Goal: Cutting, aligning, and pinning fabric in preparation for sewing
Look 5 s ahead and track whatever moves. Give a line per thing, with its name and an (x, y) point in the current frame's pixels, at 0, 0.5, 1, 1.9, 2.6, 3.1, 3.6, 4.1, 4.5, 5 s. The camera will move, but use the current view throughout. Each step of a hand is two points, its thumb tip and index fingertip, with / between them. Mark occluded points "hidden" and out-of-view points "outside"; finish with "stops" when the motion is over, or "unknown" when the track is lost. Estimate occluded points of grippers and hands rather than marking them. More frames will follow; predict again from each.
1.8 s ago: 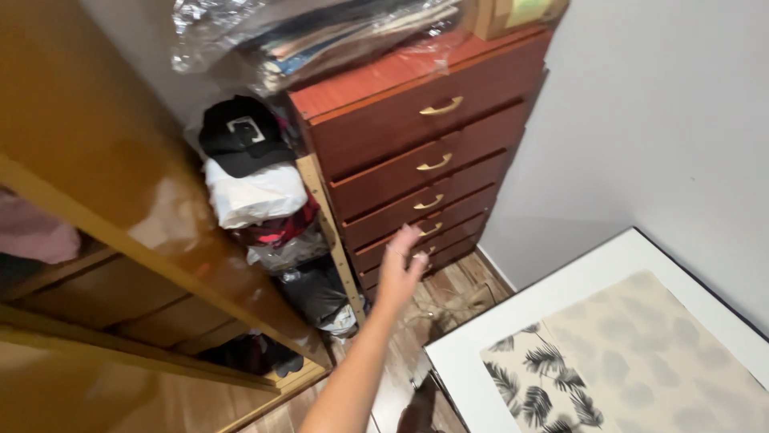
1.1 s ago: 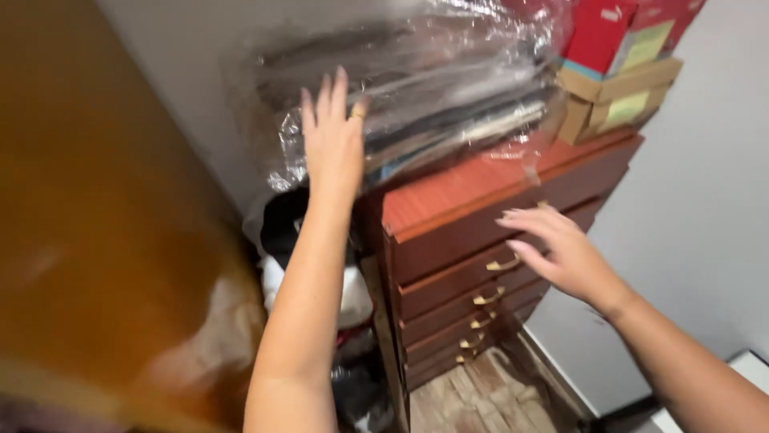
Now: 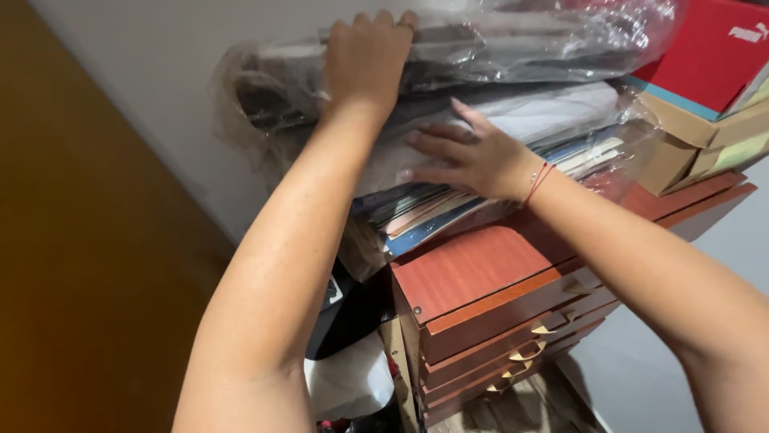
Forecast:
dark fabric in clear plastic bag: (445, 54) (454, 69) (454, 84) (429, 100) (418, 104) stops
stack of light fabrics in clear plastic bag: (481, 156) (491, 158) (479, 183) (476, 216) (474, 204) (470, 216) (470, 214) (467, 217) (471, 213) (476, 213)
left hand: (385, 46)/(404, 20) (393, 73)/(416, 51) (407, 72)/(390, 79) (341, 151)/(359, 92) (329, 261)/(322, 236) (325, 278)/(317, 269) (328, 245)/(300, 218) (345, 259)/(334, 248) (349, 261)/(332, 256) (327, 249)/(311, 221)
right hand: (435, 169)/(403, 179) (420, 157)/(377, 129) (454, 204)/(425, 170) (422, 350)/(389, 260) (400, 258)/(390, 252) (331, 258)/(350, 237) (369, 205)/(341, 190) (354, 214)/(343, 216) (380, 209)/(358, 204) (357, 233)/(360, 210)

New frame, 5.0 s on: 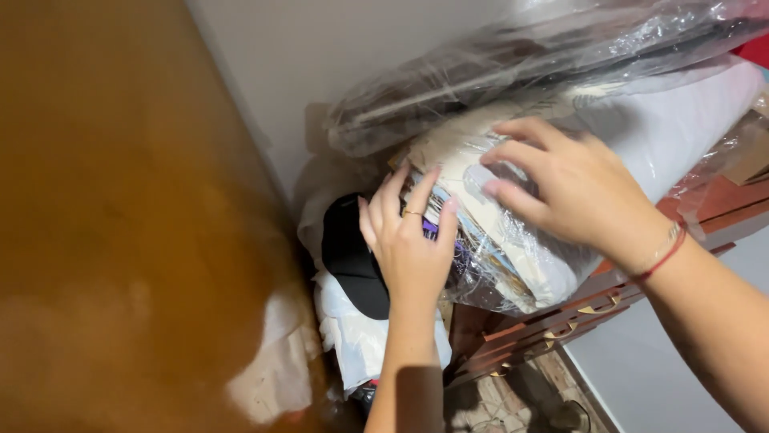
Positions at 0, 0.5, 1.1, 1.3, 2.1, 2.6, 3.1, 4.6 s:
dark fabric in clear plastic bag: (535, 63) (535, 63) (553, 14) outside (549, 20) (554, 86) (525, 77) hidden
stack of light fabrics in clear plastic bag: (571, 180) (577, 174) (577, 158) (576, 135) (563, 127) (594, 157) (549, 163) hidden
left hand: (454, 200)/(440, 170) (355, 188)/(306, 159) (354, 50)/(352, 41) outside outside (407, 160)/(358, 85) (432, 123)/(423, 92) outside
right hand: (491, 185)/(490, 163) (478, 325)/(436, 231) (540, 233)/(484, 226) (498, 213)/(450, 183) (431, 154)/(399, 109) (703, 115)/(735, 92) (650, 80)/(687, 59) outside

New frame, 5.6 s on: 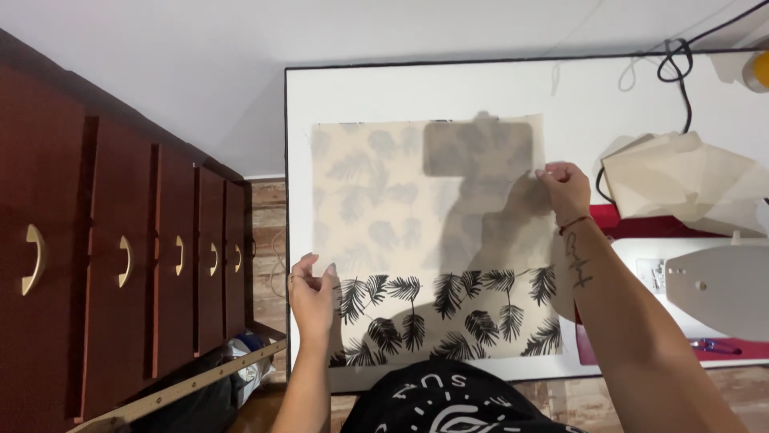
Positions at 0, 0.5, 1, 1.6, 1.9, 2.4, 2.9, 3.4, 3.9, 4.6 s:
left hand: (333, 270)/(317, 262) (328, 260)/(319, 252) (324, 258)/(318, 252) (328, 261)/(320, 255) (331, 263)/(322, 253) (328, 263)/(318, 247) (384, 297)/(365, 262) (387, 299)/(365, 265) (381, 298)/(360, 263) (314, 241)/(295, 219)
right hand: (535, 172)/(545, 169) (533, 158)/(542, 160) (534, 156)/(543, 159) (536, 184)/(553, 172) (548, 242)/(565, 211) (549, 258)/(572, 239) (505, 287)/(515, 256) (501, 286)/(516, 252) (517, 288)/(542, 257) (556, 323)/(552, 310)

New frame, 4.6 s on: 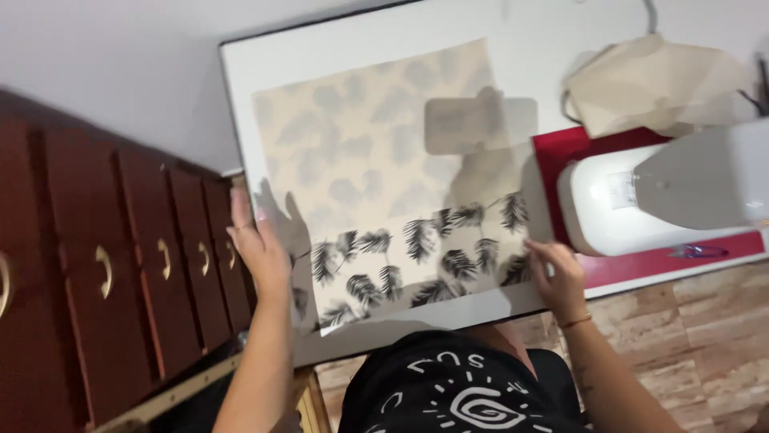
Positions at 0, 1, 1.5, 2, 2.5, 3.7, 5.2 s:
plain cream fabric piece: (655, 87) (703, 49) (544, 133) (380, 279) (404, 244) (404, 225) (398, 224)
left hand: (266, 210)/(242, 191) outside (528, 148)/(537, 164) (333, 263)/(348, 242) (222, 263)/(240, 240) (292, 215)/(262, 194) (303, 268)/(295, 253)
right hand: (531, 253)/(525, 241) (659, 263)/(637, 254) (611, 234)/(607, 217) (441, 233)/(416, 224) (605, 202)/(579, 184) (513, 166)/(528, 141) (524, 229)/(538, 204)

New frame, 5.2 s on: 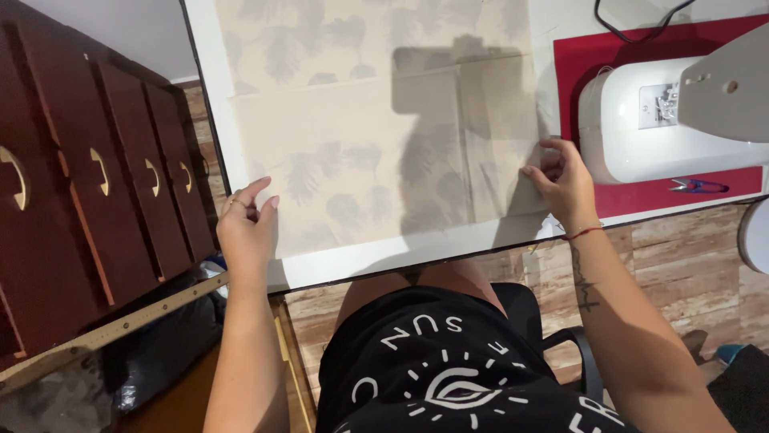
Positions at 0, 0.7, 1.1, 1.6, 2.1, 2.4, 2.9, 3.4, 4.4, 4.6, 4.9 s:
left hand: (274, 203)/(265, 184) (274, 208)/(267, 187) (276, 229)/(268, 203) (273, 228)/(267, 204) (273, 225)/(264, 204) (268, 224)/(265, 202) (269, 222)/(267, 200) (274, 225)/(269, 203) (275, 199)/(268, 180) stops
right hand: (527, 169)/(545, 142) (528, 168)/(547, 147) (535, 198)/(559, 168) (536, 199)/(556, 173) (537, 195)/(554, 172) (538, 195)/(552, 176) (537, 193)/(550, 179) (541, 195)/(551, 177) stops

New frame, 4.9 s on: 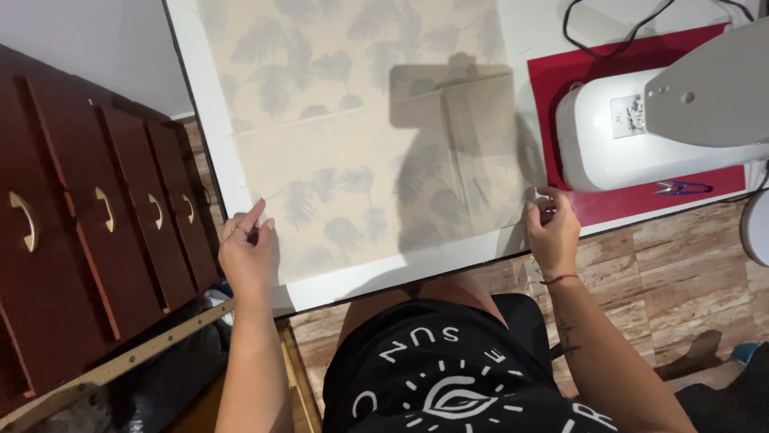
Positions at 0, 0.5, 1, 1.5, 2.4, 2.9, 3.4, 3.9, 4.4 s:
left hand: (271, 223)/(260, 203) (269, 221)/(256, 200) (330, 196)/(310, 166) (342, 160)/(328, 125) (280, 162)/(245, 135) (365, 204)/(338, 166) (316, 227)/(277, 196) (314, 227)/(275, 197) (243, 261)/(206, 247)
right hand: (533, 205)/(541, 190) (532, 200)/(539, 187) (492, 188)/(489, 180) (376, 152)/(370, 112) (451, 124)/(463, 79) (386, 201)/(384, 156) (464, 188)/(481, 144) (473, 185)/(494, 141) (524, 220)/(531, 176)

